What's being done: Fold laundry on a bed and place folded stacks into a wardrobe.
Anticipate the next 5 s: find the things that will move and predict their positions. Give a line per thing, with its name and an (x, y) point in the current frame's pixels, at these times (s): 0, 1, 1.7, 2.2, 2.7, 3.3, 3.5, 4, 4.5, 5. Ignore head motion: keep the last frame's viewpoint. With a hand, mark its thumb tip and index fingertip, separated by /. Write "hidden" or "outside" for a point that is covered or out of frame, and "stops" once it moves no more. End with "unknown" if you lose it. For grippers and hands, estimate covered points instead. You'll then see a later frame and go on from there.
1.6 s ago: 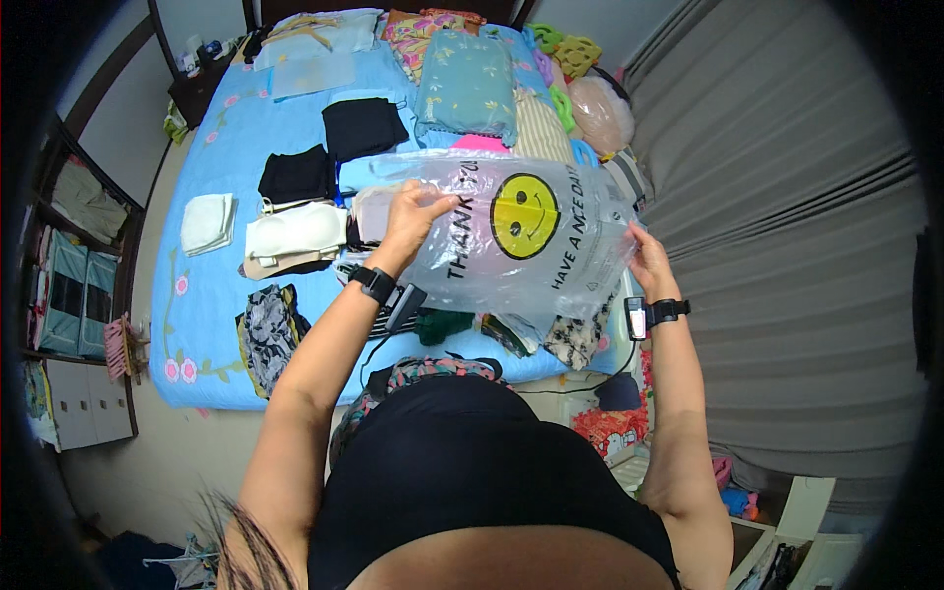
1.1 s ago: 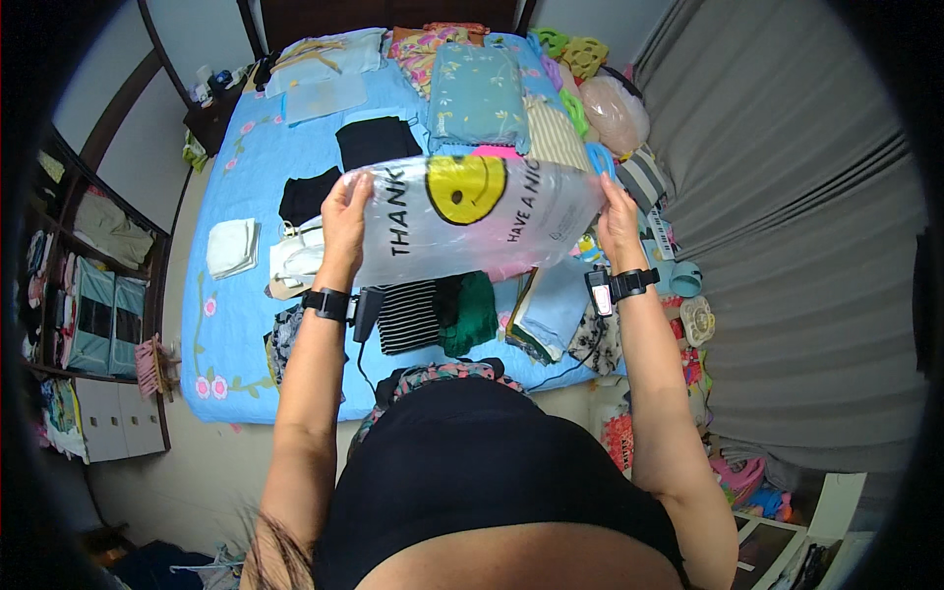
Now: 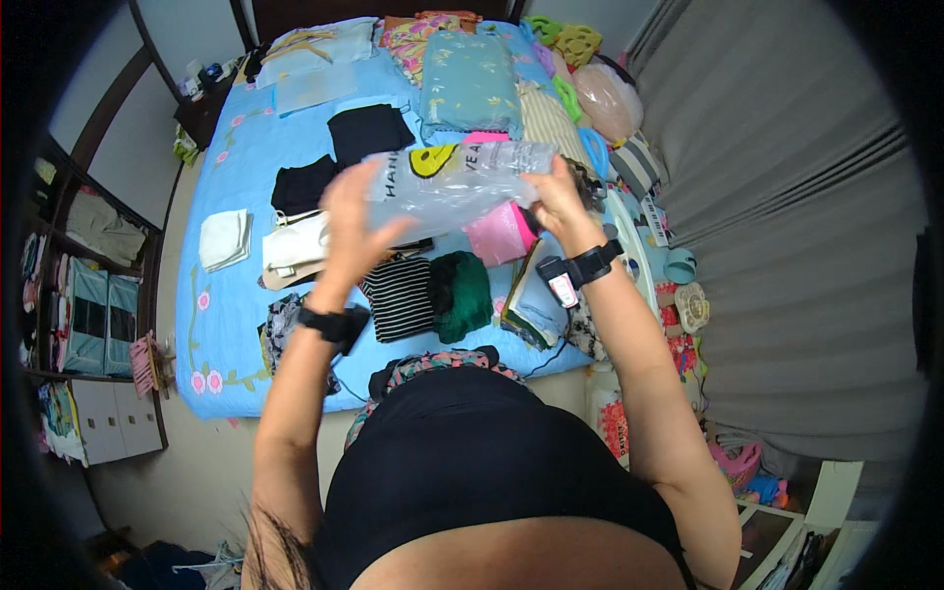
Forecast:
clear plastic bag with smiley face: (454, 189) (453, 238) (454, 248) (452, 248) (449, 258) (413, 255) (427, 261) (417, 254) (427, 258) (436, 256)
left hand: (407, 218)/(379, 163) (445, 165)/(440, 149) (460, 174)/(442, 154) (451, 179)/(445, 168) (442, 201)/(446, 188) (435, 239)/(442, 223) (414, 260)/(420, 247) (336, 282)/(335, 266) (422, 267)/(433, 252) (330, 305)/(332, 302)
right hand: (518, 172)/(537, 146) (486, 146)/(482, 142) (464, 159)/(469, 129) (467, 177)/(460, 125) (487, 195)/(438, 169) (469, 223)/(455, 212) (482, 219)/(477, 207) (517, 211)/(518, 198) (488, 243)/(489, 235) (556, 219)/(558, 210)

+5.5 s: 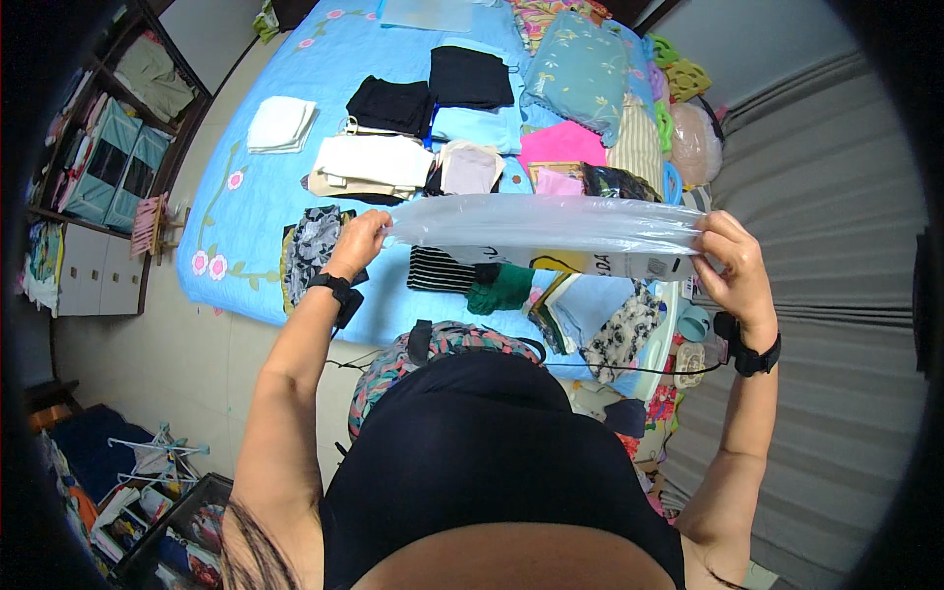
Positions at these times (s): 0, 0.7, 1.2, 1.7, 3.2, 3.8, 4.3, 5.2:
clear plastic bag with smiley face: (546, 230) (575, 237) (572, 232) (551, 189) (587, 223) (590, 194) (548, 149) (507, 206)
left hand: (385, 227)/(386, 221) (430, 237)/(430, 233) (398, 204)/(401, 196) (379, 171)/(376, 140) (441, 246)/(438, 243) (564, 207)/(566, 179) (538, 146)/(536, 142) (487, 107)/(495, 104)
right hand: (699, 255)/(710, 248) (723, 264)/(733, 257) (732, 263)/(741, 258) (720, 206)/(729, 195) (741, 191)/(753, 186) (705, 151)/(732, 114) (596, 174)/(588, 164) (572, 190)/(564, 175)

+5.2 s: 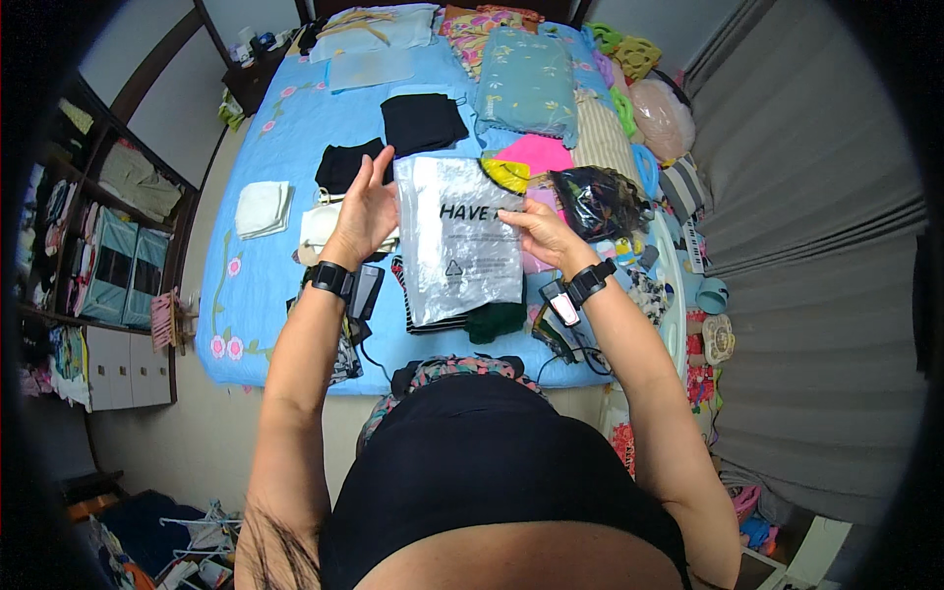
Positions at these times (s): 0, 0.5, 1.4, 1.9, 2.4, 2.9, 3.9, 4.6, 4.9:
clear plastic bag with smiley face: (460, 239) (448, 235) (413, 294) (336, 287) (251, 298) stops
black and white striped top: (425, 313) (425, 313) (425, 313) (425, 313) (425, 313) (425, 313) (396, 255) (416, 255) (423, 251)
left hand: (388, 164)/(404, 155) (415, 246)/(416, 227) (331, 269)/(347, 259) (300, 297)/(304, 292) (246, 308)/(251, 323) (399, 299)/(387, 299) (390, 315)/(366, 305) (402, 302)/(384, 299) (413, 297)/(399, 294)
right hand: (500, 208)/(492, 196) (481, 238)/(473, 226) (412, 277)/(412, 255) (411, 260)/(420, 247) (440, 277)/(438, 276) (468, 289)/(468, 290) (434, 310)/(442, 306) (428, 305)/(445, 293) (431, 299)/(442, 295)

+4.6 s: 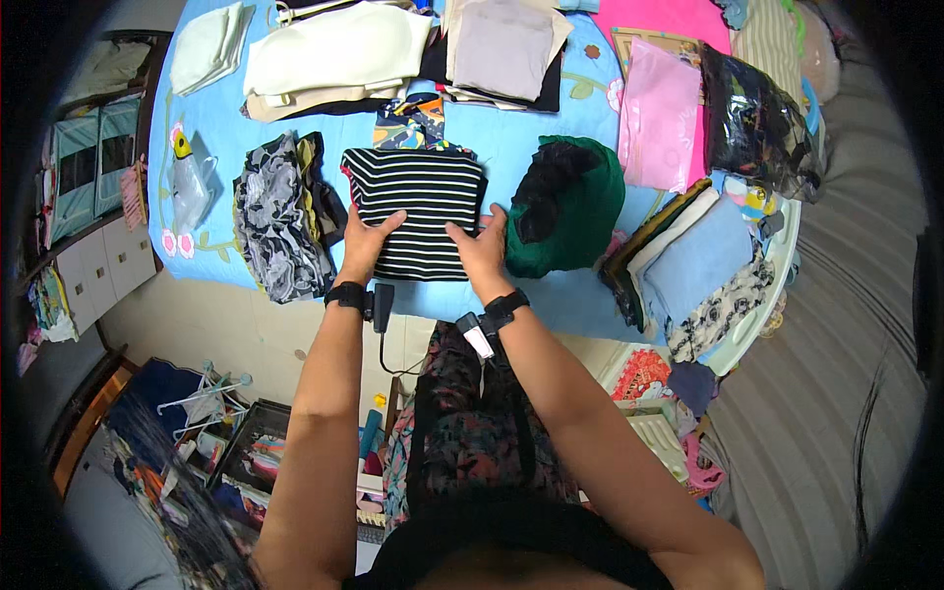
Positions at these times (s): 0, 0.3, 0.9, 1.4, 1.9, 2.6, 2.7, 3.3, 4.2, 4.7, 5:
black and white striped top: (416, 211) (428, 209) (442, 214) (381, 231) (355, 244) (402, 243) (411, 240) (439, 215) (437, 317) (406, 208) (405, 211)
folded black garment: (482, 184) (497, 184) (387, 231) (464, 208) (457, 213) (494, 191) (491, 179) hidden hidden hidden hidden
left hand: (399, 210)/(371, 192) (420, 206)/(398, 188) (443, 240)/(431, 225) (364, 245)/(357, 225) (335, 261)/(328, 238) (368, 255)/(363, 226) (378, 249)/(373, 222) (426, 207)/(418, 188) (420, 358)/(398, 297) (336, 251)/(357, 208) (380, 216)/(372, 187)
right hand: (447, 221)/(482, 200) (453, 212)/(477, 197) (463, 231)/(491, 212) (452, 239)/(479, 214) (449, 230)/(465, 215) (480, 225)/(479, 223) (488, 221)/(480, 221) (468, 215)/(476, 203) (511, 363)/(504, 285) (427, 242)/(460, 176) (438, 218)/(469, 192)

